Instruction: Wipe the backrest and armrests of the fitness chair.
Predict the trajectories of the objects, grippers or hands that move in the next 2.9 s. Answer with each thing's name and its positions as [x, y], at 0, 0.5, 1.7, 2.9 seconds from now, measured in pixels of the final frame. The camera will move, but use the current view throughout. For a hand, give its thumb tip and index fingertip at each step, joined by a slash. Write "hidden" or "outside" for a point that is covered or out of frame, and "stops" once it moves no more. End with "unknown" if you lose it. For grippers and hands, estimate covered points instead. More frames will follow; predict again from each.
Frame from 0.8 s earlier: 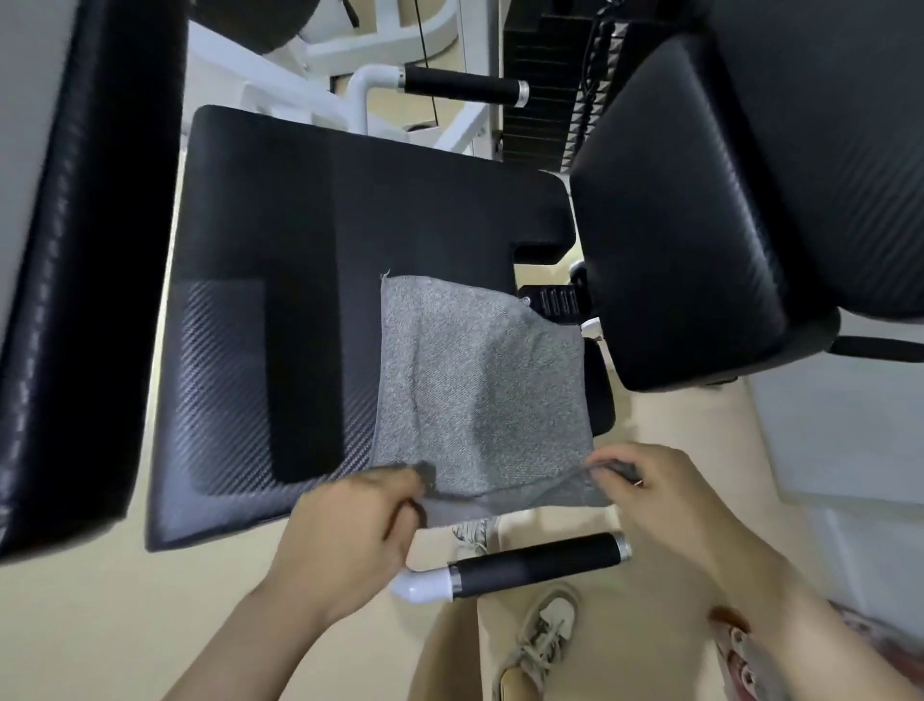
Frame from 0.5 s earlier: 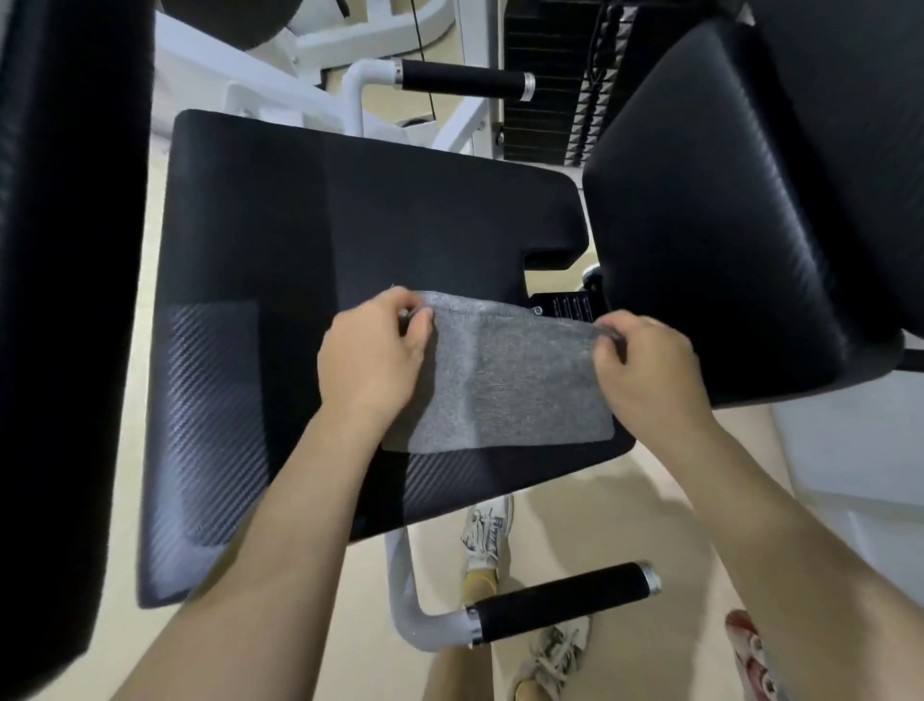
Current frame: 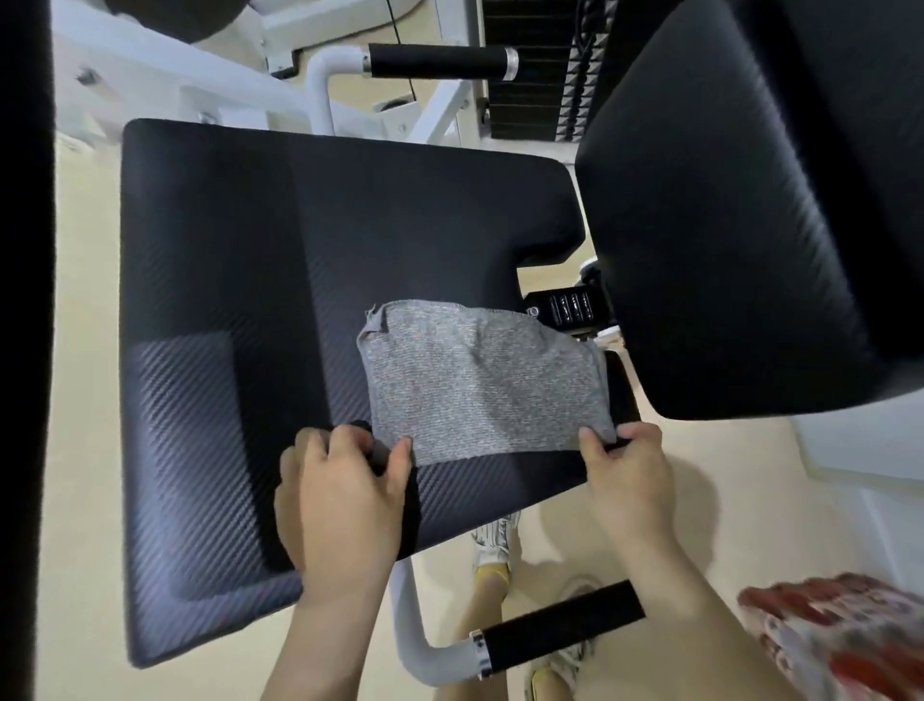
gray cleaning cloth: [487, 383] [543, 451] outside outside
left hand: [405, 445]/[375, 460] [469, 467]/[464, 463] outside outside
right hand: [585, 428]/[606, 435] [630, 471]/[654, 448] outside outside

